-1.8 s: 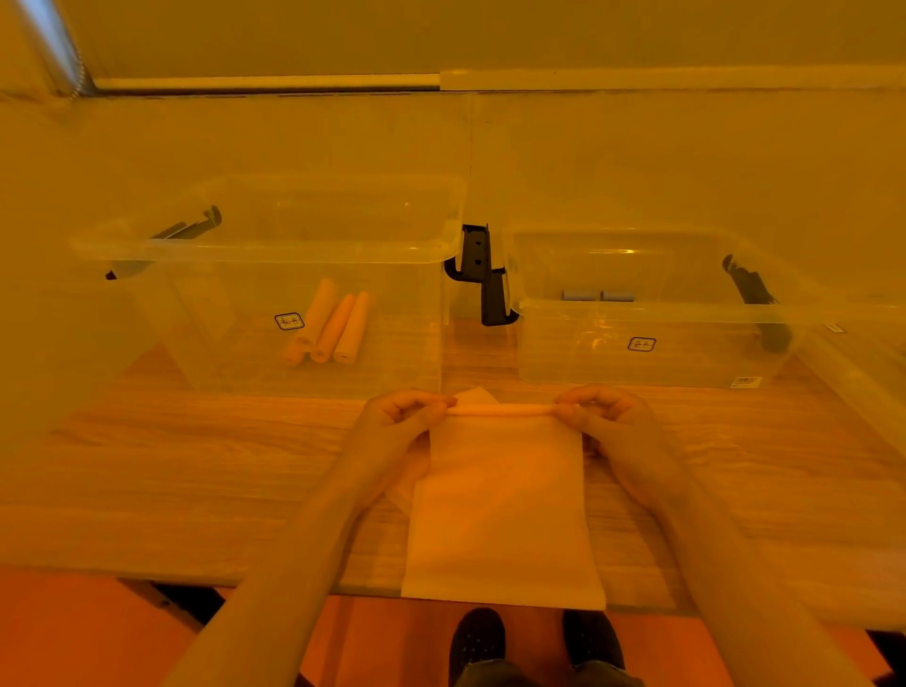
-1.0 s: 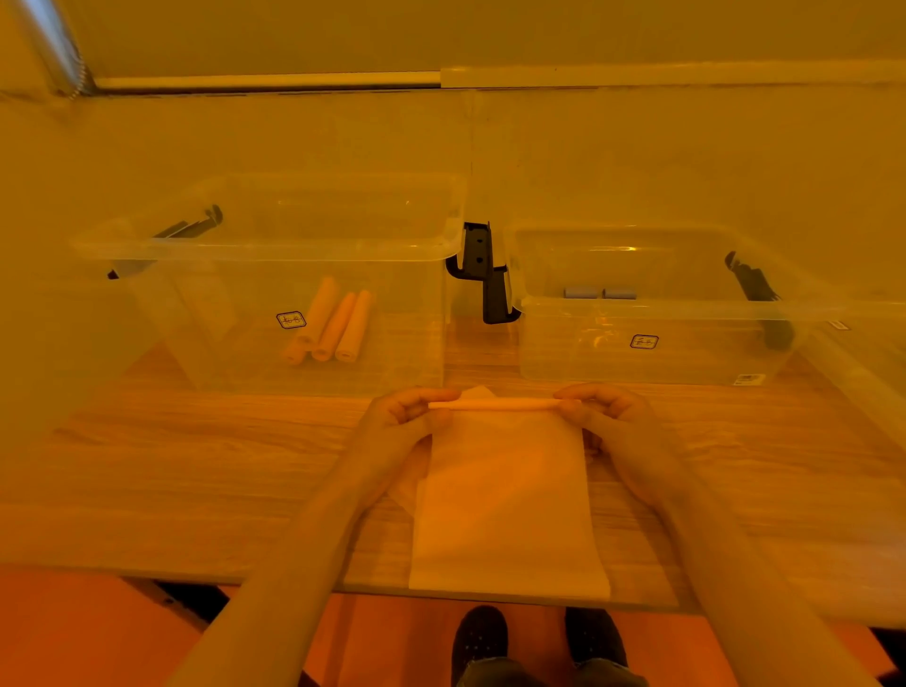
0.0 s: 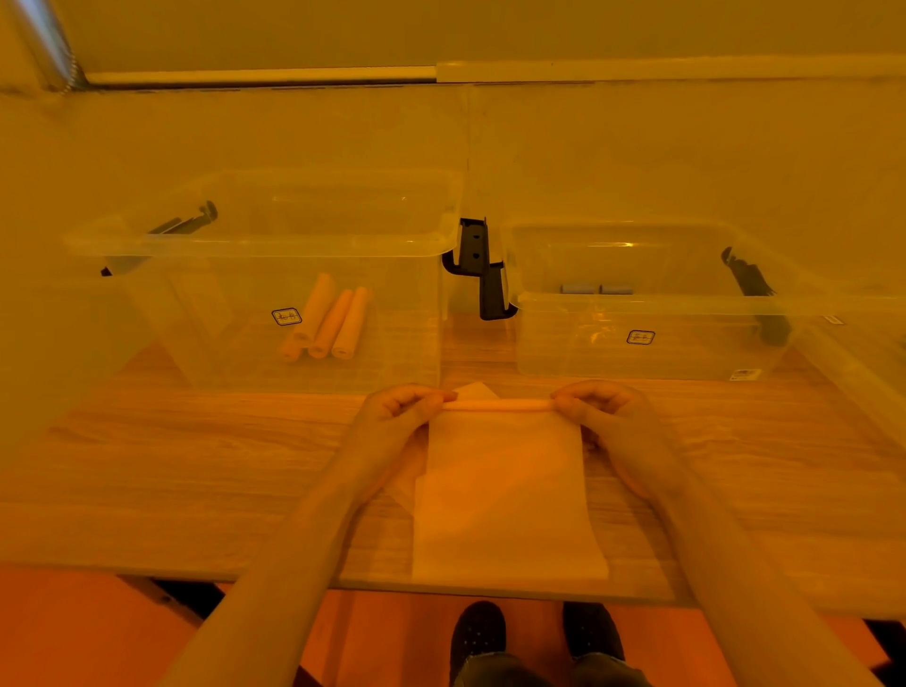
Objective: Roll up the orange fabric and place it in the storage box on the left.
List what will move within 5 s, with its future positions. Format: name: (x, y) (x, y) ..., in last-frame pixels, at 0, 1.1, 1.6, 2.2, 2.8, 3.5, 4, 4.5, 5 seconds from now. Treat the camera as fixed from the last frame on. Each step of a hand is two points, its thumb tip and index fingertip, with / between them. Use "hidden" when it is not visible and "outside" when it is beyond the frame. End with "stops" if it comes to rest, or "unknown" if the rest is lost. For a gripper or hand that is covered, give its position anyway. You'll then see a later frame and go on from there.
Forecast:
left hand: (441, 398)/(456, 394) (426, 382)/(453, 378) (433, 388)/(455, 383) (434, 392)/(447, 387) (439, 398)/(448, 391) (443, 404)/(450, 380) stops

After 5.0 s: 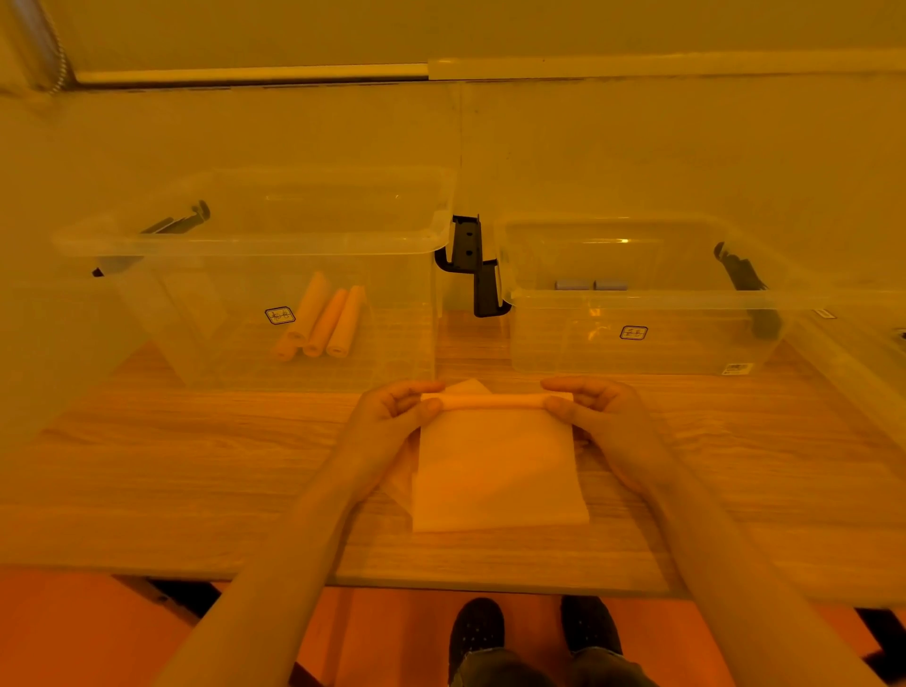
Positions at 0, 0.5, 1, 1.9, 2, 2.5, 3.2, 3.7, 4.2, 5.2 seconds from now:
long orange fabric strip: (497, 450) (488, 446) (489, 445) (493, 439) (495, 438) (495, 438) (491, 436) stops

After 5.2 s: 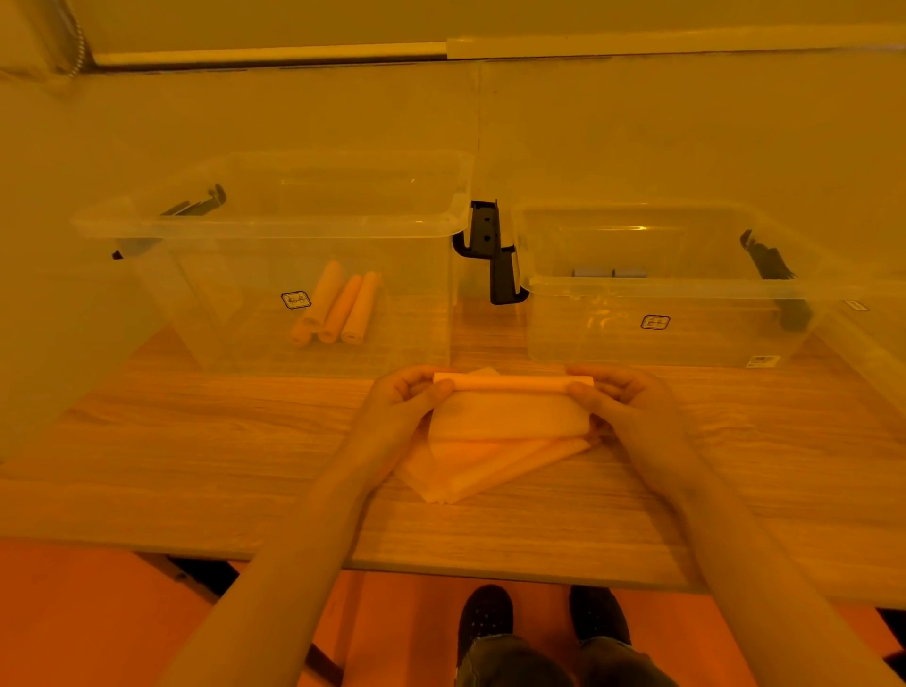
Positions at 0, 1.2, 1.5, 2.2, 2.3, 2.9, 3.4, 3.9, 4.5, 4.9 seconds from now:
long orange fabric strip: (505, 421) (506, 420) (503, 418) (504, 423) (503, 423) (509, 419) (511, 421) (495, 442) (488, 450) (489, 454)
left hand: (452, 382)/(460, 374) (448, 375)/(456, 372) (449, 379)/(455, 366) (454, 387)/(458, 372) (453, 389)/(456, 366) (459, 382)/(462, 378) (459, 362)/(469, 357) (444, 376)/(455, 360) (430, 396)/(432, 379) (429, 395)/(433, 379)
right hand: (571, 385)/(563, 365) (576, 382)/(561, 363) (573, 381)/(566, 366) (568, 390)/(559, 368) (564, 393)/(560, 367) (574, 376)/(568, 363) (581, 376)/(572, 365) (557, 365)/(550, 364) (545, 383)/(538, 369) (549, 384)/(539, 373)

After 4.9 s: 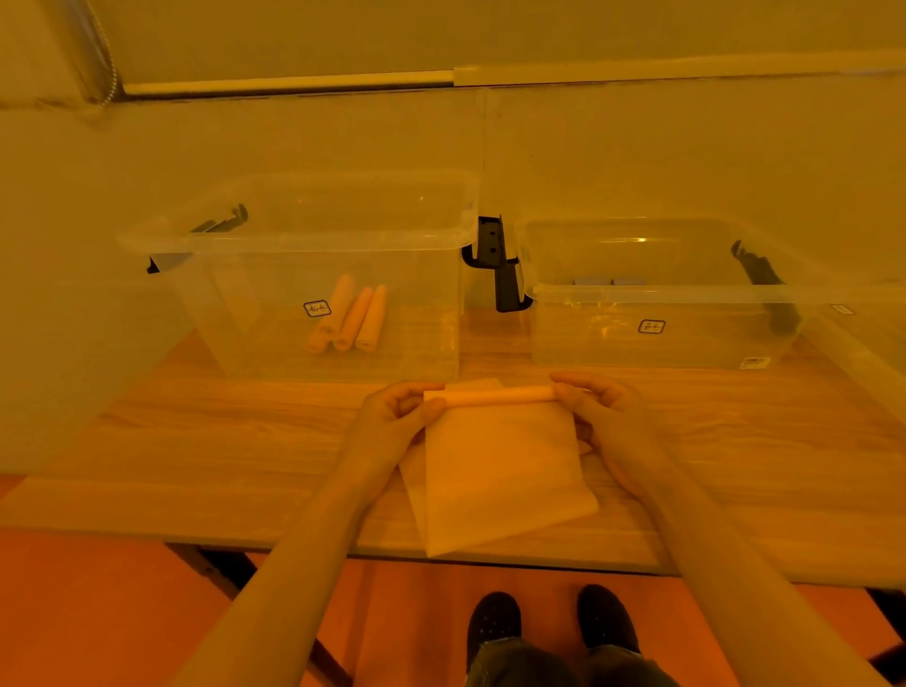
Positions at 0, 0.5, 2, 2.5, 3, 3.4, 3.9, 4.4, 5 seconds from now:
left hand: (442, 398)/(446, 383) (438, 395)/(446, 387) (425, 386)/(441, 373) (424, 386)/(437, 381) (430, 393)/(446, 390) (435, 392)/(449, 399) (432, 390)/(441, 411) (432, 390)/(440, 410) (441, 398)/(449, 387)
right hand: (555, 386)/(545, 377) (558, 390)/(544, 379) (560, 395)/(547, 388) (556, 401)/(548, 386) (546, 397)/(531, 396) (543, 406)/(537, 396) (543, 416)/(538, 393) (548, 408)/(540, 398) (548, 403)/(543, 391)

